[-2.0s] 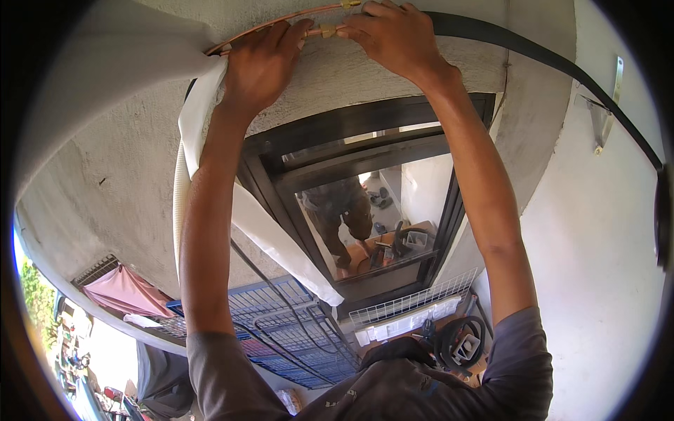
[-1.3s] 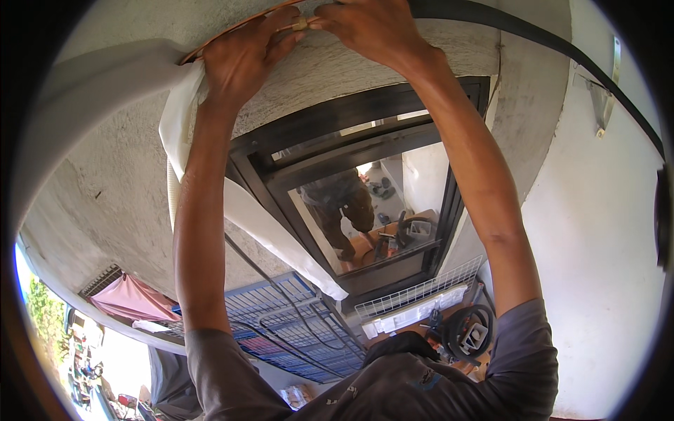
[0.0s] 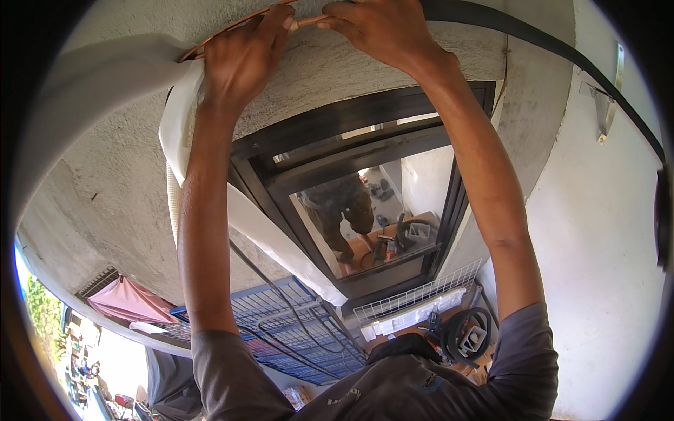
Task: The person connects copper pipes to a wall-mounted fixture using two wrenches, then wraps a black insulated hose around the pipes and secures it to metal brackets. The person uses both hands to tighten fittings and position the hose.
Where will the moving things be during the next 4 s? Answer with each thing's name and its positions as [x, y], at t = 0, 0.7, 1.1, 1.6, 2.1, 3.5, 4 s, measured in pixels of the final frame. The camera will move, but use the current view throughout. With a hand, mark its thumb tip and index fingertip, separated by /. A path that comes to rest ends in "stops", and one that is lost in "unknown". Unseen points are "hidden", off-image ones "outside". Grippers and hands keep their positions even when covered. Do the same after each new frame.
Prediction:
left hand: [291, 27]/[283, 5] [298, 31]/[285, 2] [304, 36]/[292, 15] [302, 37]/[284, 17] [299, 37]/[284, 16] [295, 32]/[279, 1] [273, 19]/outside

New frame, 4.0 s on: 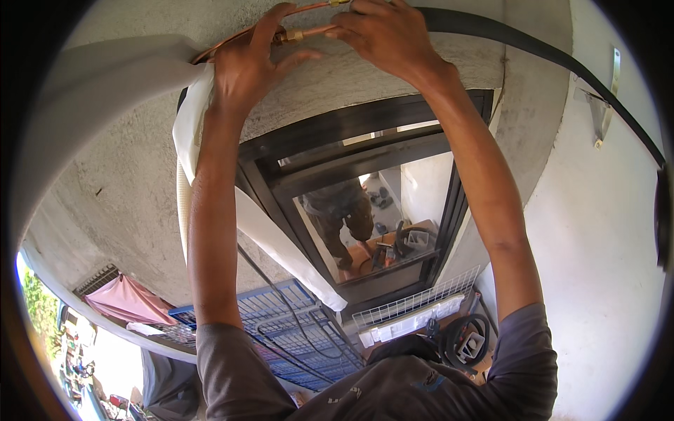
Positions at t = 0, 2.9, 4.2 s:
large adjustable wrench with dark handle: hidden [435, 361] [447, 375]
small shiny adjustable wrench: hidden [454, 366] [432, 369]
right hand: [333, 35]/[341, 28] [441, 388]/[440, 388] [445, 388]/[450, 381]

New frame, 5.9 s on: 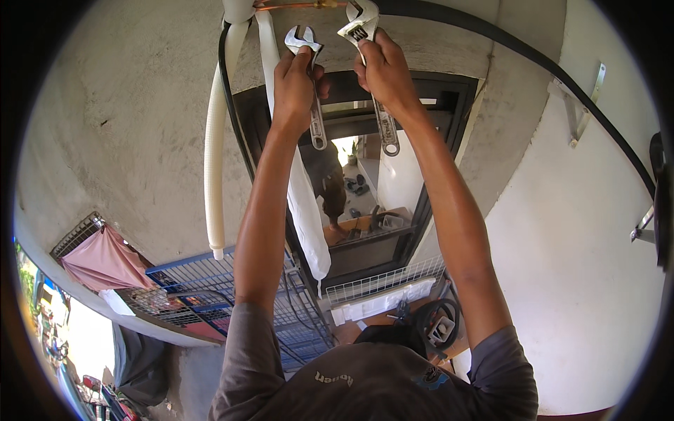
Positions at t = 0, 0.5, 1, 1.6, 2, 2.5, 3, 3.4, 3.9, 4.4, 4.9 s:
large adjustable wrench with dark handle: [376, 79] [351, 77] [371, 75] [391, 79] [376, 101] [378, 115] [341, 63] [379, 71] [367, 56] [357, 58] [324, 64]
small shiny adjustable wrench: [311, 87] [291, 98] [293, 112] [306, 63] [294, 27] [281, 40] [272, 104] [314, 133] [333, 146] [316, 149] [304, 104]
left hand: [305, 48]/[316, 55] [291, 68]/[299, 75] [292, 82]/[300, 94] [317, 46]/[315, 56] [309, 17]/[299, 16] [301, 26]/[290, 38] [286, 86]/[288, 103] [315, 112]/[320, 128] [334, 118]/[338, 135] [316, 111]/[325, 126] [353, 69]/[333, 49]
right hand: [357, 24]/[353, 48] [327, 47]/[336, 48] [336, 26]/[351, 26] [356, 28]/[362, 35] [355, 56]/[357, 66] [367, 73]/[367, 84] [316, 30]/[335, 33] [327, 30]/[334, 29] [336, 33]/[341, 27] [322, 6]/[332, 11] [348, 27]/[341, 39]

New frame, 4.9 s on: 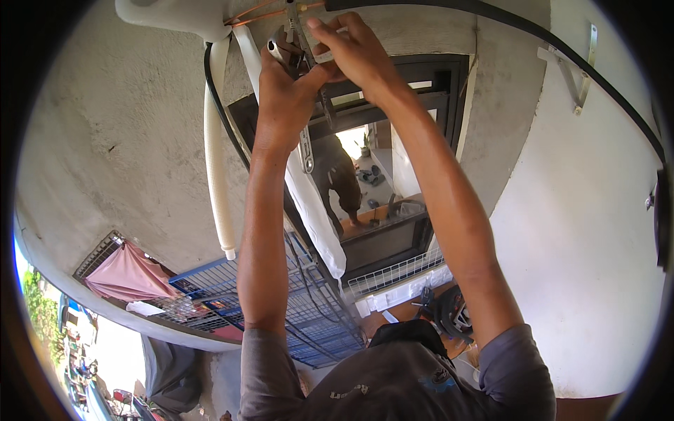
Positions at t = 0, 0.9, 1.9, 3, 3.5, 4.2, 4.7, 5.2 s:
large adjustable wrench with dark handle: [311, 63] [286, 67] [297, 65] [298, 69] [300, 69] [329, 76] [323, 70] [302, 71]
small shiny adjustable wrench: [294, 105] [355, 140] [323, 49] [333, 61] [334, 59] [356, 56] [354, 47] [349, 50]
left hand: [329, 66]/[308, 49] [305, 44]/[302, 62] [316, 43]/[312, 62] [315, 52]/[311, 63] [316, 48]/[315, 61] [331, 58]/[335, 64] [330, 59]/[328, 67] [320, 64]/[321, 69]
right hand: [318, 26]/[318, 37] [354, 128]/[339, 134] [303, 38]/[319, 32] [299, 26]/[310, 17] [300, 24]/[313, 25] [296, 15]/[312, 7] [295, 19]/[304, 28] [337, 39]/[344, 39]

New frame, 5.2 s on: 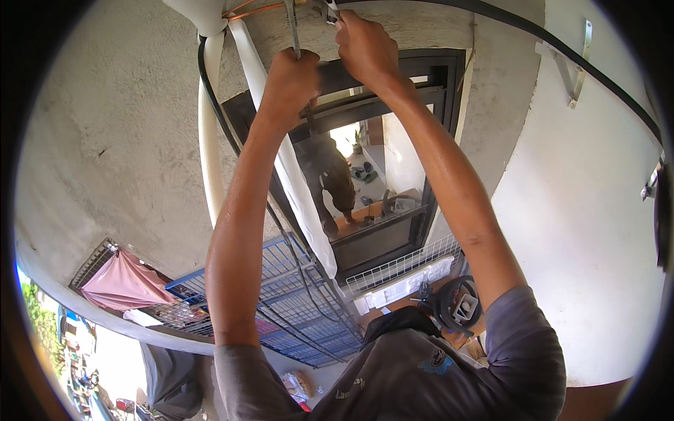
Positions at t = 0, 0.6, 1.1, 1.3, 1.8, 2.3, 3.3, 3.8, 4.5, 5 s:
large adjustable wrench with dark handle: [300, 65] [286, 68] [289, 71] [290, 69] [289, 65] [292, 65] [291, 56] [292, 59] [302, 99] [301, 83]
small shiny adjustable wrench: [348, 44] [310, 57] [306, 60] [321, 52] [320, 48] [325, 39] [344, 50] [314, 49] [312, 75] [312, 65]
left hand: [319, 58]/[320, 64] [306, 60]/[307, 71] [308, 40]/[311, 72] [285, 35]/[298, 78] [283, 33]/[299, 80] [283, 35]/[302, 79] [289, 36]/[305, 81] [286, 31]/[302, 67] [289, 60]/[321, 91] [302, 57]/[322, 81]
right hand: [335, 33]/[342, 33] [307, 17]/[287, 31] [304, 18]/[290, 33] [322, 44]/[310, 55] [326, 43]/[325, 46] [330, 32]/[332, 30] [341, 42]/[334, 44] [311, 52]/[311, 61] [278, 33]/[288, 52] [291, 39]/[302, 49]

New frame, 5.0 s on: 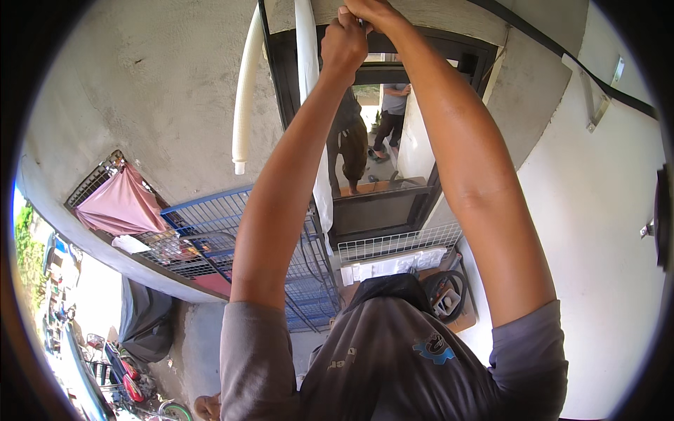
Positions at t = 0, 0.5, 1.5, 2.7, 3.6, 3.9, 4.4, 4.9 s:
large adjustable wrench with dark handle: [343, 32] [346, 20] [333, 26] [344, 16] [347, 20] [365, 12] [380, 23] [363, 11]
small shiny adjustable wrench: [356, 22] [360, 9] [349, 16] [356, 11] [361, 16] [390, 9] [410, 43] [398, 55]
left hand: [350, 11]/[362, 36] [362, 36]/[359, 41] [357, 14]/[347, 54] outside/[355, 44] [349, 1]/[369, 39] [372, 16]/[369, 18] [390, 16]/[384, 10] [370, 5]/[375, 35]
right hand: outside/[349, 10] outside outside outside outside/[351, 12] outside [408, 16]/[406, 18] [401, 29]/[396, 41]

